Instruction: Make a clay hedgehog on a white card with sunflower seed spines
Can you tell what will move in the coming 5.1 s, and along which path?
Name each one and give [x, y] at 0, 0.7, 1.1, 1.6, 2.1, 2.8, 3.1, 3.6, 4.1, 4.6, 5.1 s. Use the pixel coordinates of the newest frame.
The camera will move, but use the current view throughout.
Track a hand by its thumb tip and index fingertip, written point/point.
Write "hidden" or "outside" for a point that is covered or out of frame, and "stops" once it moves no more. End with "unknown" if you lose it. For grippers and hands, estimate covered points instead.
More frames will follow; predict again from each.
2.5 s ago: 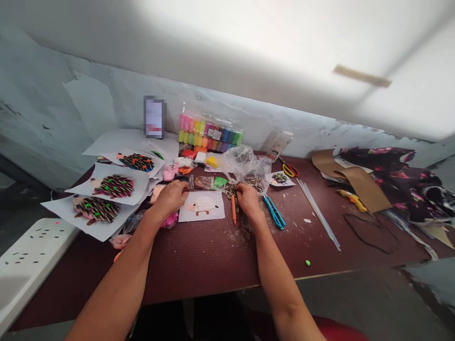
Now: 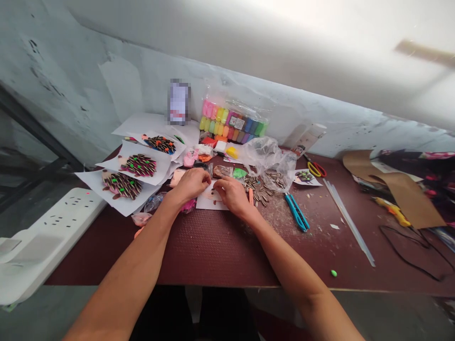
right hand: [217, 186]/[212, 190] [217, 187]/[213, 191] [242, 178]/[239, 181] [258, 183]/[254, 184] [257, 176]/[255, 177] [220, 190]/[215, 191] [221, 191]/[216, 192] [220, 189]/[215, 192] [219, 190]/[216, 194] [228, 186]/[225, 187] [253, 183]/[250, 185]

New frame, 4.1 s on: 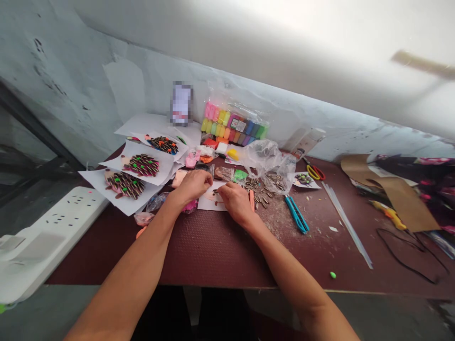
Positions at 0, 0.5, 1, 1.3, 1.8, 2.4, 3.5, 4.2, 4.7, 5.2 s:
sunflower seed: hidden hidden hidden [245, 186] [239, 183] [220, 193] stops
right hand: [220, 191]/[216, 195] [229, 187]/[225, 188] [253, 185]/[250, 187] [247, 187]/[245, 188] [244, 184]/[239, 184] [223, 193]/[221, 196] [222, 192]/[220, 198] [254, 183]/[251, 185] [244, 187]/[244, 186] [250, 184]/[247, 185]

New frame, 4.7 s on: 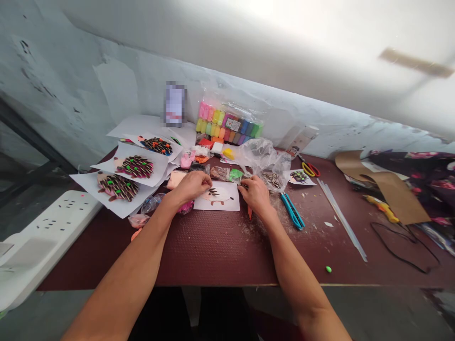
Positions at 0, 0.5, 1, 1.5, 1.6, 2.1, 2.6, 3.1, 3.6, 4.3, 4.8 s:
orange clay tool: [250, 209] [250, 209] [250, 209] [250, 209] [250, 209] [250, 209] [250, 209] [250, 209] [250, 209] [250, 207] [251, 199]
sunflower seed: hidden hidden [222, 191] [214, 196] stops
sunflower seed: hidden hidden hidden hidden hidden hidden hidden hidden hidden [246, 178] [213, 200]
right hand: [240, 185]/[240, 184] [246, 182]/[243, 184] [226, 191]/[222, 193] [217, 195]/[214, 198] [216, 195]/[214, 198] [216, 194]/[214, 197] [216, 195]/[215, 198] [218, 193]/[217, 194] [248, 186]/[247, 188] [245, 181]/[244, 184] [218, 198]/[216, 200]

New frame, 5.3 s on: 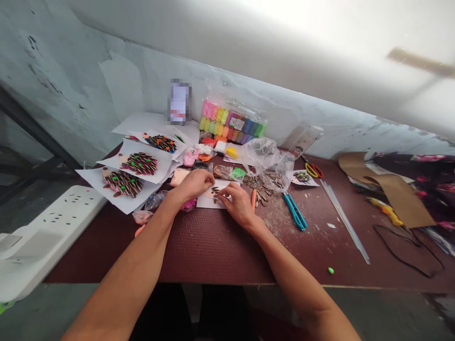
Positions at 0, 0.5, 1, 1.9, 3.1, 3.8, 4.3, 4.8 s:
right hand: [218, 196]/[217, 198] [219, 195]/[216, 198] [219, 195]/[217, 199] [219, 196]/[217, 198] [251, 179]/[250, 182] [225, 184]/[222, 184] [222, 183]/[218, 184] [220, 184]/[216, 185]

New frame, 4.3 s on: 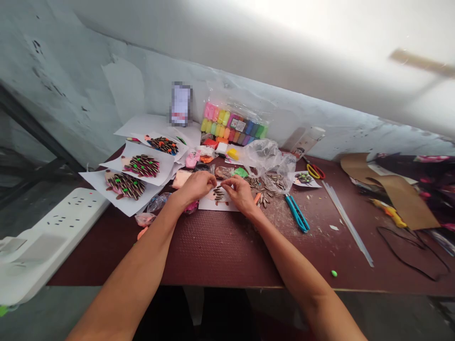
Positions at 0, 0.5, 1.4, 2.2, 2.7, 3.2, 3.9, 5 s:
sunflower seed: hidden hidden hidden hidden hidden hidden [244, 182] [228, 184]
right hand: [223, 185]/[219, 185] [222, 186]/[218, 187] [223, 186]/[219, 189] [252, 181]/[247, 180] [251, 187]/[248, 186] [253, 185]/[250, 185] [247, 184]/[245, 181] [232, 187]/[227, 185]

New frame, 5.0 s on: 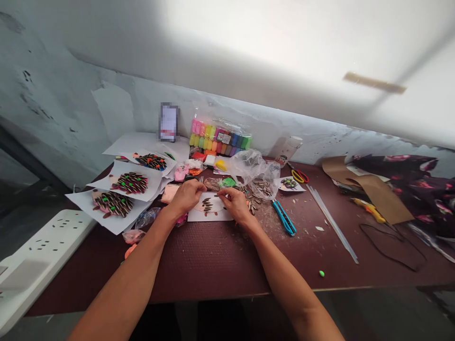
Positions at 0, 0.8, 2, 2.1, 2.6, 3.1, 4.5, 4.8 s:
right hand: [221, 196]/[216, 195] [216, 195]/[211, 195] [212, 196]/[208, 197] [212, 196]/[208, 197] [212, 195]/[208, 197] [212, 195]/[208, 197] [246, 188]/[242, 186] [236, 188]/[232, 186]

